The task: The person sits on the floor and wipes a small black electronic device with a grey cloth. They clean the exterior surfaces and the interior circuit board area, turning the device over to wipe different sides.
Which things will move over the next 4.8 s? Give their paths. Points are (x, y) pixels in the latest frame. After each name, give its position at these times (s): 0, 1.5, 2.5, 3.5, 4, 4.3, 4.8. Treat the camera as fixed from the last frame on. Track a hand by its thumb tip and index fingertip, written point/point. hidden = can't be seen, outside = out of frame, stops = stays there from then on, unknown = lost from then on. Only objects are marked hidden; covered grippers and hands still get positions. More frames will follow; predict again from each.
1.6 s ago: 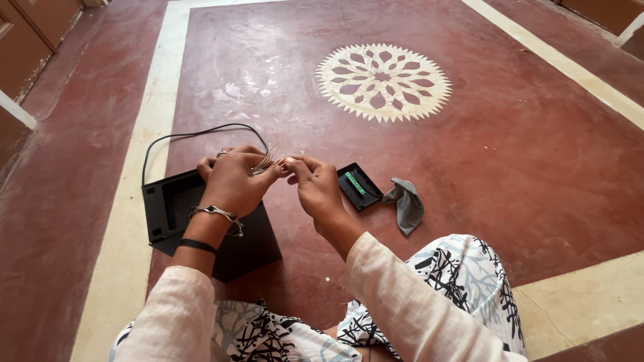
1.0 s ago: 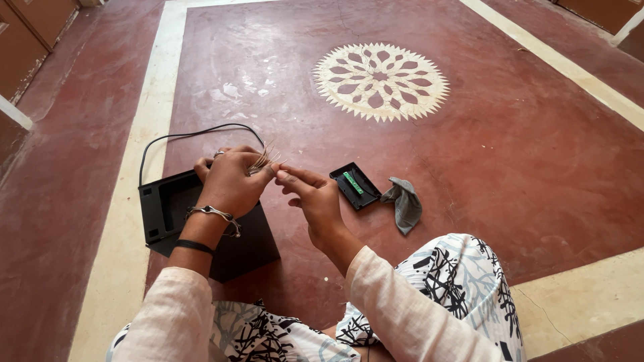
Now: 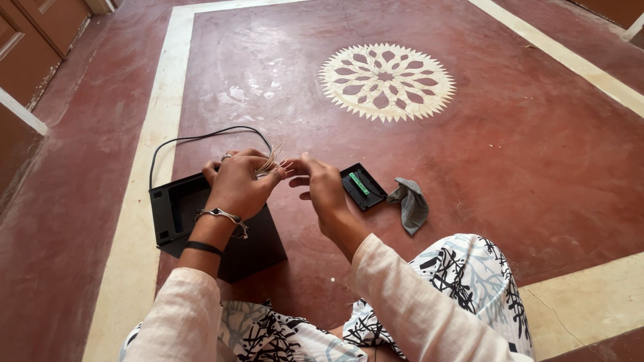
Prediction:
bundle of thin beige wires: (273, 163) (273, 162) (238, 170) (238, 160) (256, 166) (256, 161) (227, 163)
left hand: (282, 171)/(277, 175) (279, 170)/(275, 175) (243, 184)/(233, 179) (234, 164)/(226, 159) (236, 176)/(233, 163) (249, 184)/(237, 169) (249, 174)/(235, 171)
right hand: (305, 157)/(284, 166) (267, 161)/(267, 151) (248, 137)/(242, 132) (234, 190)/(243, 178) (255, 154)/(259, 144) (259, 144)/(264, 133) (256, 127)/(249, 115)

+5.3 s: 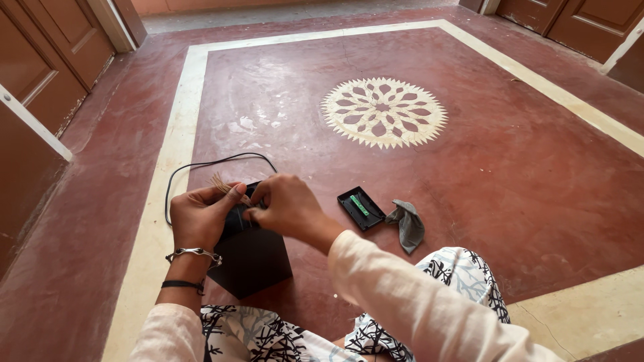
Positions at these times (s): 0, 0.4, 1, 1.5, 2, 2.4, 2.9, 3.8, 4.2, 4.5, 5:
bundle of thin beige wires: (232, 192) (238, 190) (260, 192) (259, 193) (251, 190) (257, 191) (257, 191) (253, 187) stops
left hand: (243, 187)/(236, 186) (223, 180)/(227, 175) (246, 213)/(240, 173) (258, 215)/(261, 198) (250, 195)/(251, 189) (247, 196)/(248, 185) (251, 217)/(251, 191) (254, 203)/(248, 197) stops
right hand: (248, 217)/(256, 204) (249, 203)/(253, 203) (262, 169)/(270, 168) (248, 168)/(256, 167) (282, 200)/(269, 180) (248, 213)/(254, 199) (252, 179)/(258, 171) (269, 203)/(263, 199) (264, 187)/(266, 178) (266, 172)/(269, 153) (287, 193)/(273, 179)

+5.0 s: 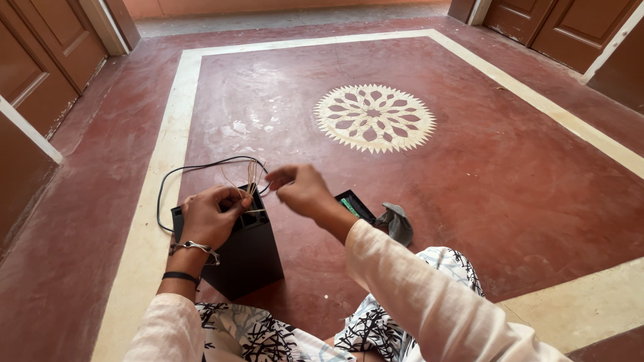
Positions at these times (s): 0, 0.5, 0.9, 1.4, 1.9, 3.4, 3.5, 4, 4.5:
right hand: (279, 193)/(266, 179) (258, 193)/(260, 188) (271, 170)/(269, 168) (269, 158)/(276, 158) (253, 195)/(253, 193) (250, 196)/(254, 193) (255, 193)/(258, 190) (273, 171)/(274, 167) (253, 171)/(263, 154)

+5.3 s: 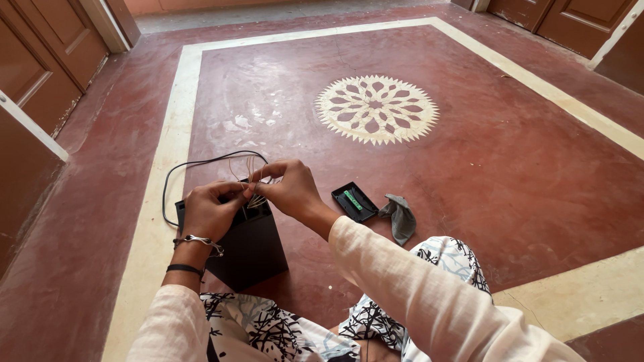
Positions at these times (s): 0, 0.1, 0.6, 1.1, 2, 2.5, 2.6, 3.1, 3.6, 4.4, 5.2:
bundle of thin beige wires: (252, 183) (253, 182) (253, 190) (254, 188) (254, 181) (259, 193) stops
right hand: (249, 187)/(254, 181) (250, 186)/(255, 181) (258, 179)/(260, 176) (280, 165)/(281, 159) (248, 191)/(253, 191) (274, 188)/(274, 194) (277, 191)/(274, 194) (287, 197)/(278, 201) (311, 156)/(303, 154) (257, 176)/(264, 173) (302, 172)/(295, 181)

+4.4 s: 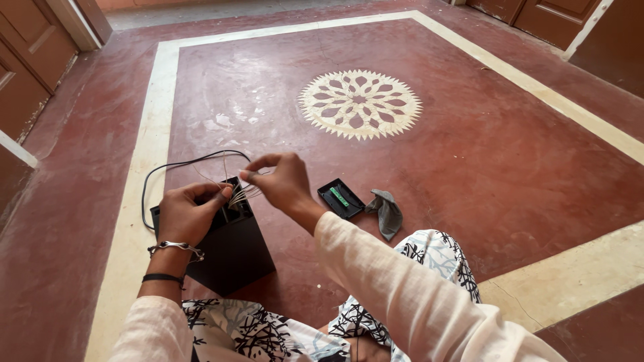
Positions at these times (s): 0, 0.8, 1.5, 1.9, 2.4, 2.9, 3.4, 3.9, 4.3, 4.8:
right hand: (240, 174)/(246, 171) (286, 169)/(280, 177) (224, 185)/(229, 181) (250, 177)/(254, 175) (276, 171)/(275, 172) (240, 152)/(243, 153) (220, 179)/(222, 177) (274, 165)/(279, 164) (284, 186)/(306, 168) (215, 245)/(210, 191)

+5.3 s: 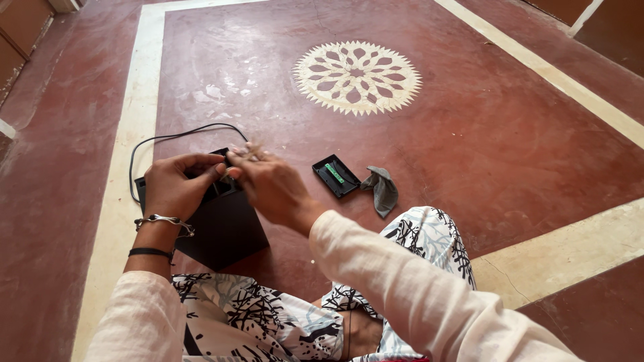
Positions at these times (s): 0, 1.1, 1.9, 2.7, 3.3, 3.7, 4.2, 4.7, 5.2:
bundle of thin beige wires: (245, 156) (246, 167) (246, 160) (234, 155) (225, 150) (225, 150) (225, 150) hidden hidden
grey cloth: (383, 190) (383, 190) (383, 190) (383, 190) (383, 190) (383, 190) (383, 190) (378, 157) (362, 157)
small black cover with green circuit board: (336, 176) (336, 176) (336, 176) (336, 176) (336, 176) (336, 176) (336, 176) (336, 176) (378, 119)
left hand: (223, 168)/(216, 159) (230, 175)/(224, 163) (227, 158)/(230, 149) (270, 148)/(274, 137) (309, 149)/(308, 112) (339, 167)/(329, 131) (360, 180)/(355, 154) (350, 191)/(345, 172) (340, 193)/(339, 183)
right hand: (227, 168)/(225, 149) (262, 160)/(268, 136) (270, 130)/(269, 132) (281, 137)/(270, 119) (317, 138)/(312, 103) (337, 144)/(332, 123) (352, 161)/(349, 151) (348, 175)/(354, 165) (347, 180)/(345, 174)

